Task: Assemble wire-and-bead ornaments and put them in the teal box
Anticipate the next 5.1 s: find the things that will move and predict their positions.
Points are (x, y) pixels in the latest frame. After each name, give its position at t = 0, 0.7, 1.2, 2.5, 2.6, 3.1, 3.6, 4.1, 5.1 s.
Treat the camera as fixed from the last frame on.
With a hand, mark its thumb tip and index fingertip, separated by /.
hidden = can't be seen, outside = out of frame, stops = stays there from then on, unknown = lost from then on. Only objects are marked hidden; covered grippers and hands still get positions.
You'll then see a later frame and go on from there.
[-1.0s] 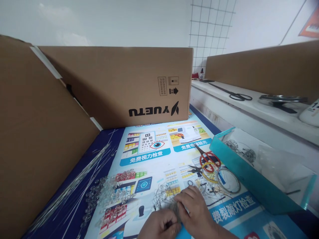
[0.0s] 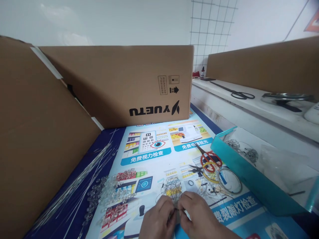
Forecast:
left hand: (171, 209)/(173, 217) (176, 213)/(171, 218) (172, 212)/(176, 215) (170, 211)/(175, 213) (170, 210)/(174, 214) (169, 208)/(172, 213) (166, 207)/(170, 211) (165, 204)/(170, 203) (167, 204)/(172, 207)
right hand: (186, 213)/(181, 215) (183, 212)/(179, 216) (180, 209)/(180, 217) (182, 212)/(176, 216) (182, 212)/(175, 217) (185, 209)/(177, 210) (176, 205)/(173, 205) (177, 201)/(173, 205) (179, 203)/(174, 207)

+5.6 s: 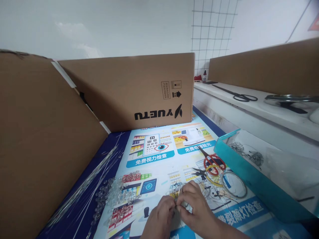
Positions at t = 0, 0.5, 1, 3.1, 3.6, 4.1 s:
left hand: (171, 206)/(175, 211) (172, 212)/(179, 203) (173, 212)/(177, 218) (175, 214)/(180, 214) (172, 211)/(179, 209) (171, 209)/(177, 210)

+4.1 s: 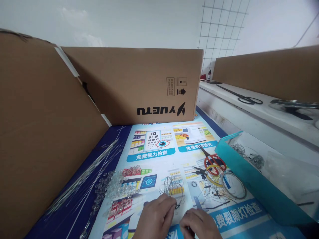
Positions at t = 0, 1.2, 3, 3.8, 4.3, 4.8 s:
wire-and-bead ornament: (173, 190) (174, 194) (188, 199) (187, 199) (184, 195) (184, 194)
left hand: (172, 205)/(177, 206) (174, 210)/(179, 215) (176, 220)/(178, 213) (171, 219)/(175, 213) (179, 216)/(177, 215) (182, 216)/(181, 211)
right hand: (185, 224)/(183, 232) (190, 234)/outside (187, 228)/(177, 229) (189, 222)/(187, 230) (190, 217)/(185, 220) (191, 215)/(185, 217)

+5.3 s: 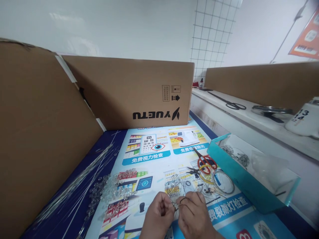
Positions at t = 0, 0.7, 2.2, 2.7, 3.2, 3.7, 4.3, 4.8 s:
left hand: (175, 207)/(169, 206) (173, 211)/(176, 215) (174, 214)/(171, 207) (175, 211)/(173, 210) (177, 207)/(173, 209) (176, 208)/(174, 211) (177, 211)/(175, 211) (178, 211)/(174, 211)
right hand: (182, 209)/(179, 213) (183, 209)/(181, 215) (180, 208)/(170, 204) (183, 206)/(177, 207) (184, 207)/(178, 207) (185, 206)/(180, 209) (185, 208)/(182, 210) (187, 205)/(185, 208)

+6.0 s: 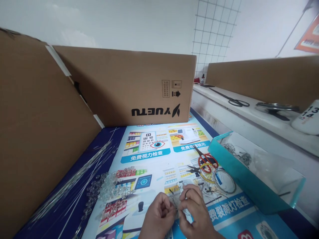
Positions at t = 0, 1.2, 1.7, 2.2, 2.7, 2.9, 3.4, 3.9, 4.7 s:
left hand: (177, 209)/(168, 209) (176, 208)/(168, 209) (176, 210)/(167, 207) (175, 208)/(167, 207) (175, 207)/(169, 207) (175, 209)/(170, 208) (175, 206)/(178, 211) (175, 205)/(183, 206) (173, 207)/(177, 214)
right hand: (186, 210)/(181, 214) (183, 209)/(174, 212) (182, 211)/(174, 212) (180, 211)/(174, 214) (180, 209)/(177, 212) (182, 207)/(177, 213) (186, 201)/(183, 205) (185, 202)/(183, 207) (184, 204)/(178, 210)

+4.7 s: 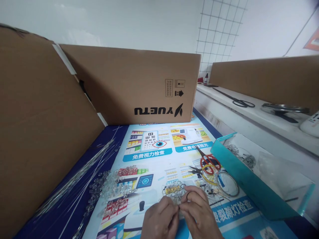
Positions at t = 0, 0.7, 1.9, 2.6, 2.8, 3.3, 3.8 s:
wire-and-bead ornament: (174, 193) (177, 191) (180, 190) stops
left hand: (174, 209)/(178, 216) (176, 208)/(175, 213) (180, 207)/(177, 214) (176, 213)/(177, 218) (181, 211)/(177, 215) (181, 207)/(178, 214) (180, 207)/(178, 214)
right hand: (186, 206)/(180, 213) (187, 205)/(181, 209) (187, 206)/(183, 210) (191, 212)/(186, 216) (190, 211)/(186, 216) (190, 209)/(185, 211) (189, 207)/(185, 213)

